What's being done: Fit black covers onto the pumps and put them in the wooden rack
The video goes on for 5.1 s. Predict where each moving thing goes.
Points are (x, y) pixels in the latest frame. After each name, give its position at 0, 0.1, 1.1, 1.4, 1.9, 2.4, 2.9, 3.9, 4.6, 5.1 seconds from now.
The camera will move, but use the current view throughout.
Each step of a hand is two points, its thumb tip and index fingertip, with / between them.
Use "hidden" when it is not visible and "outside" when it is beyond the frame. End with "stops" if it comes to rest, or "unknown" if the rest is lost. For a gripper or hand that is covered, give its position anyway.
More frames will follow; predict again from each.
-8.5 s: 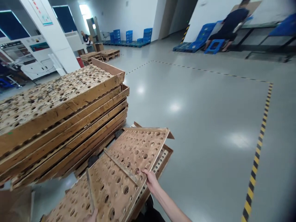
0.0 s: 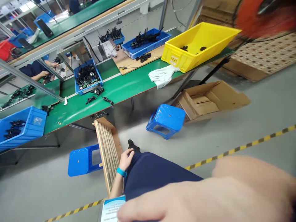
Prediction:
black pump with cable: (99, 90) (99, 90) (99, 90) (99, 90) (105, 87) (117, 77) (130, 70) (129, 64) (134, 63) (141, 63)
left hand: (131, 152)/(132, 150) (122, 145)/(123, 145) (106, 100)/(106, 103) (103, 92)/(101, 93) (110, 85)/(111, 87) (115, 78)/(116, 75) (133, 72)/(131, 69) (133, 66)/(130, 62) (135, 63)/(134, 58) (144, 64)/(141, 60)

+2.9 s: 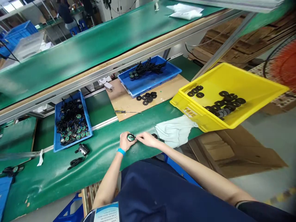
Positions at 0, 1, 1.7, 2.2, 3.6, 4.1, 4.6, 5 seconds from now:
black pump with cable: (131, 138) (131, 163) (139, 152) (147, 128) (173, 127) (171, 126) (171, 123) (172, 123)
black round cover: (145, 102) (145, 102) (145, 102) (145, 102) (145, 102) (145, 102) (144, 103) (144, 109)
left hand: (136, 140)/(132, 135) (139, 171)/(134, 157) (141, 155)/(139, 145) (152, 130)/(147, 124) (177, 131)/(172, 123) (177, 132)/(170, 121) (152, 103)/(148, 98) (151, 108)/(148, 105)
right hand: (137, 138)/(140, 144) (139, 161)/(142, 165) (145, 150)/(149, 155) (155, 126)/(157, 128) (182, 125)/(183, 128) (178, 123)/(181, 126) stops

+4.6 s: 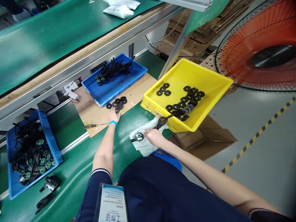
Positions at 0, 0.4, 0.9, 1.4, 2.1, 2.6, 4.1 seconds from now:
black pump with cable: (139, 136) (140, 136) (139, 137) (139, 137) (141, 139) (142, 139) (146, 133)
black round cover: (117, 111) (118, 118) (112, 142) (111, 143) (141, 136) (141, 138) hidden
black round cover: (120, 107) (120, 113) (118, 137) stops
left hand: (121, 114)/(117, 108) (121, 119)/(118, 116) (111, 141)/(113, 148) (114, 144)/(112, 138) (144, 141)/(141, 134) (144, 141)/(142, 136) (147, 133)/(144, 123)

